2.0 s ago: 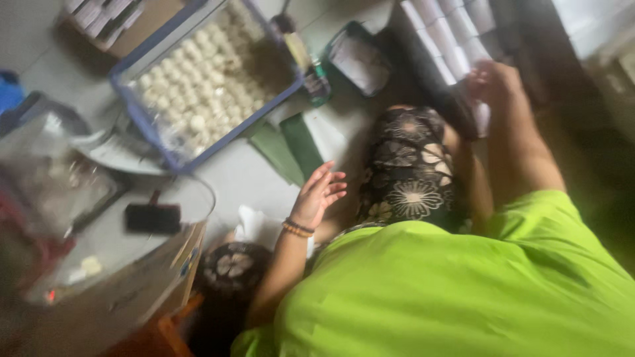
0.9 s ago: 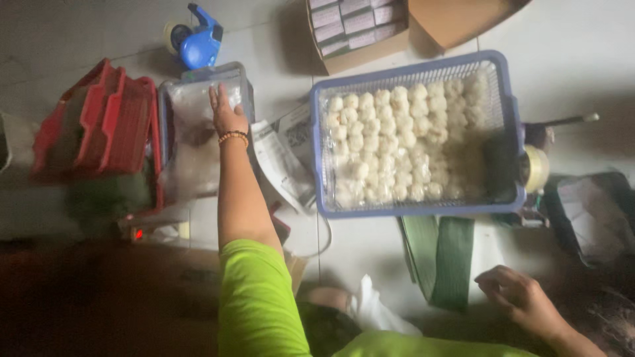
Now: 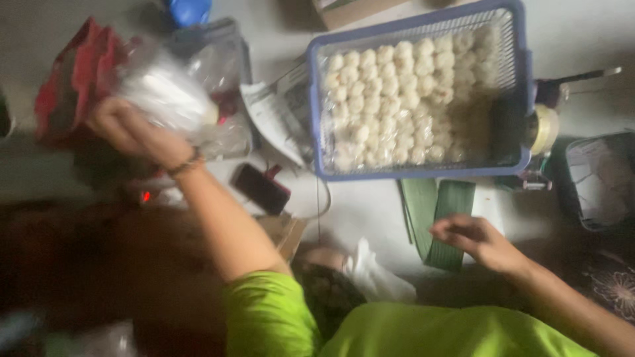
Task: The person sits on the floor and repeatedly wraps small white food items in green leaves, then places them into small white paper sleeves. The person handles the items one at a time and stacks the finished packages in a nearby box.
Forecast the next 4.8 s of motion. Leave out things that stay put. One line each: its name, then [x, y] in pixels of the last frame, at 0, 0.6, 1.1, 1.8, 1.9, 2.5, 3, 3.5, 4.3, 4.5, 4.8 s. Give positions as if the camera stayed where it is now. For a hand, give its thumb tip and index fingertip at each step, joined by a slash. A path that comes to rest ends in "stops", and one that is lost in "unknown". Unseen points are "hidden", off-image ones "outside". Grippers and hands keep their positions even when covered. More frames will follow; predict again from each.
pack of white plastic sheets: [169, 94] [324, 194] [328, 193] [326, 184] [326, 184] [328, 182] [321, 197] [331, 192] [330, 198] [332, 195] [325, 198]
crumpled clear plastic film: [193, 89] [224, 219] stops
stack of translucent plastic strips: hidden hidden hidden hidden hidden hidden hidden hidden [332, 213] [350, 204] [409, 206]
left hand: [123, 108]/[133, 110] [335, 226]/[319, 220] [330, 202]/[321, 185] [333, 203]/[331, 189] [331, 203]/[330, 190] [328, 199]/[332, 190] [310, 194]/[310, 187] [324, 190]/[301, 183] [324, 185]/[319, 182] [332, 190]/[323, 182] [308, 204]/[288, 189]
right hand: [441, 237]/[431, 232] [348, 219]/[344, 198] [348, 205]/[346, 183] [328, 199]/[330, 188] [326, 200]/[329, 190] [330, 194]/[331, 193] [326, 211]/[326, 204] [321, 202]/[335, 196] [350, 216]/[347, 205] [366, 203]/[360, 185] [400, 195]/[391, 186]

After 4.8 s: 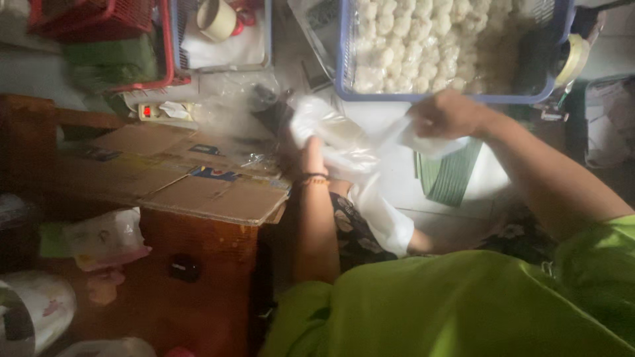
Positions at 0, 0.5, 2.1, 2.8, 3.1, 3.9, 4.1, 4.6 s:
pack of white plastic sheets: [332, 134] [241, 37] hidden hidden hidden hidden hidden hidden
crumpled clear plastic film: [236, 117] [236, 117] outside outside outside stops
stack of translucent plastic strips: [422, 137] [373, 138] stops
green leaf strip: [454, 171] [454, 171] [454, 171] [455, 159] [467, 154] [450, 157] [441, 153] [437, 159]
left hand: [316, 136]/[296, 120] [216, 45]/[214, 28] outside outside [364, 97]/[362, 81] [389, 157]/[391, 109] [403, 158]/[401, 127] [438, 176]/[452, 139]
right hand: [414, 127]/[405, 119] [364, 140]/[349, 119] [444, 194]/[433, 171] [446, 161]/[470, 156] [458, 154]/[466, 143] [455, 119]/[488, 111] [455, 118]/[469, 113] [455, 140]/[478, 113]

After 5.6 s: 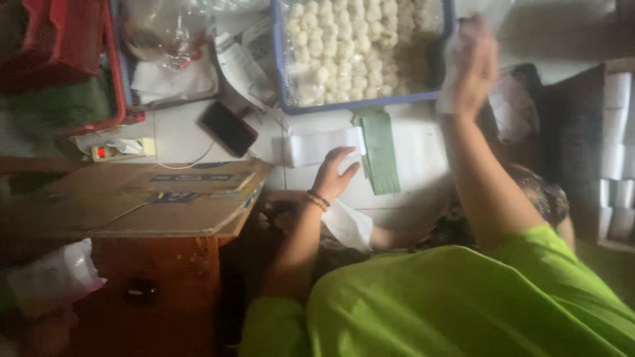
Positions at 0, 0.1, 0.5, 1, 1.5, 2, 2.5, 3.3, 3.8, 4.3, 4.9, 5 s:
thin translucent wrapping sheet: [452, 74] [370, 59] [333, 90] [359, 89] [373, 133] [370, 149] [372, 161] [382, 166] [383, 173] [385, 167] [380, 164] [378, 164]
small white food ball: hidden hidden [326, 85] [359, 79] [367, 128] [362, 153] [367, 164] [377, 173] [380, 170] [384, 167] [380, 165] [378, 165]
left hand: [359, 165]/[356, 148] [348, 157]/[342, 145] [359, 166]/[356, 154] [351, 146]/[347, 134] [342, 128]/[349, 120] [349, 138]/[361, 134] [354, 142]/[364, 144] [379, 160]/[388, 161] [382, 165]/[390, 164] [373, 163]/[385, 153] [385, 178]/[368, 146] [385, 176]/[366, 146]
right hand: [454, 60]/[463, 43] [371, 47]/[366, 37] [317, 97]/[309, 76] [357, 75]/[348, 67] [374, 132]/[366, 109] [367, 150]/[382, 119] [384, 180]/[378, 163] [390, 166]/[392, 162] [400, 178]/[399, 167] [395, 178]/[391, 162] [396, 173]/[398, 164] [396, 173]/[395, 166]

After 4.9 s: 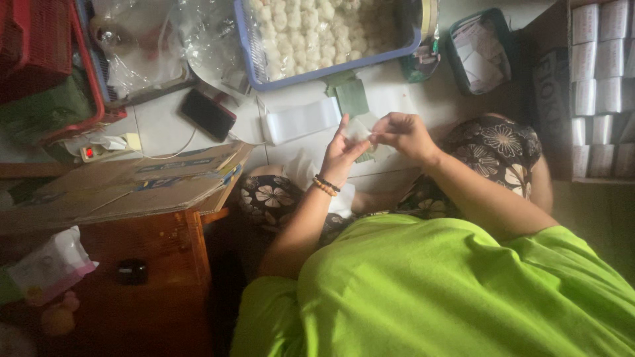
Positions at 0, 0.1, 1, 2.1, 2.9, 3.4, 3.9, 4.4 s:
crumpled clear plastic film: [189, 45] [189, 45] [189, 45] [60, 149] [43, 168] stops
thin translucent wrapping sheet: [358, 132] [356, 132] [377, 122] [368, 141] [393, 96] [387, 98] [382, 105] [378, 110]
small white food ball: [358, 133] [356, 133] [380, 125] [372, 145] [394, 98] [387, 100] [384, 107] [380, 112]
left hand: [365, 145]/[346, 116] [365, 144]/[345, 117] [233, 33]/outside [94, 122]/[70, 110] [350, 137]/[333, 131] [353, 115]/[345, 118] [348, 111]/[344, 108] [350, 108]/[344, 111]
right hand: [372, 138]/[374, 129] [373, 138]/[372, 132] [385, 130]/[380, 124] [383, 149]/[376, 142] [402, 103]/[398, 93] [392, 105]/[391, 93] [387, 110]/[385, 99] [383, 115]/[381, 104]

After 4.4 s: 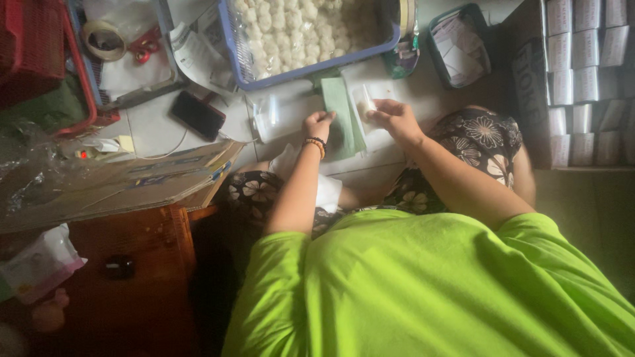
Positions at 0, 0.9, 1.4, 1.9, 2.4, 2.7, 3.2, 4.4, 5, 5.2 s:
green leaf strip: [338, 115] [341, 124] [343, 114] [346, 122] [351, 121] [351, 126] stops
thin translucent wrapping sheet: [364, 106] [364, 108] [359, 108] [354, 113] [349, 115] [344, 115] hidden hidden hidden hidden
small white food ball: [366, 108] [365, 110] [359, 110] [355, 113] [351, 119] hidden hidden hidden hidden hidden
left hand: [338, 106]/[332, 110] [340, 106]/[338, 107] [345, 112]/[344, 106] [344, 123]/[347, 106] [344, 125]/[350, 108] [348, 117]/[351, 114] [348, 121]/[353, 120] [343, 123]/[347, 128] [356, 131]/[352, 122] [358, 137]/[347, 122]
right hand: [368, 111]/[367, 101] [370, 112]/[367, 104] [369, 111]/[362, 106] [366, 114]/[359, 107] [359, 125]/[359, 118] [356, 130]/[358, 118] [363, 149]/[352, 136] [352, 149]/[347, 128] [361, 129]/[358, 117] [362, 135]/[359, 121]

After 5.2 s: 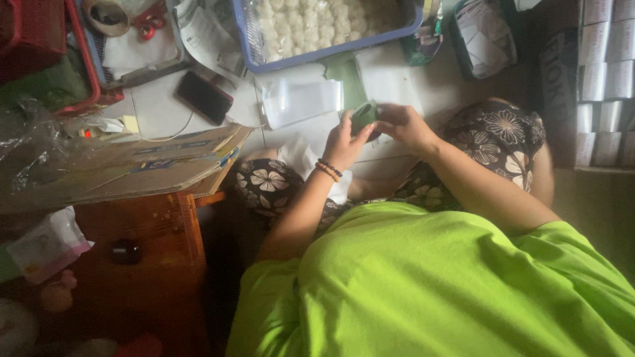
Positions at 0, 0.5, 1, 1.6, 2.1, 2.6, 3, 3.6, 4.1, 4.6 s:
green leaf strip: [363, 119] [370, 119] [371, 104] [353, 100] [349, 102] [349, 114] [355, 117] [355, 117] [359, 99] [355, 99]
single clear plastic strip: hidden [311, 100] [315, 98] [332, 94] [335, 91] [362, 112] [369, 115] [367, 115] [364, 95] [356, 95]
small printed paper label: hidden hidden hidden hidden hidden hidden hidden [487, 45] [386, 92] [368, 99]
left hand: [370, 126]/[359, 110] [334, 88]/[321, 86] [324, 96]/[324, 94] [351, 107]/[336, 93] [350, 110]/[338, 94] [349, 117]/[346, 104] [357, 119]/[354, 106] [357, 120]/[354, 106] [362, 106]/[354, 86] [362, 107]/[344, 82]
right hand: [374, 125]/[372, 110] [381, 117]/[374, 114] [379, 105]/[375, 101] [361, 105]/[360, 95] [361, 104]/[356, 97] [455, 57]/[452, 48] [473, 44]/[483, 44] [487, 47]/[490, 43] [395, 89]/[395, 76] [381, 105]/[382, 96]

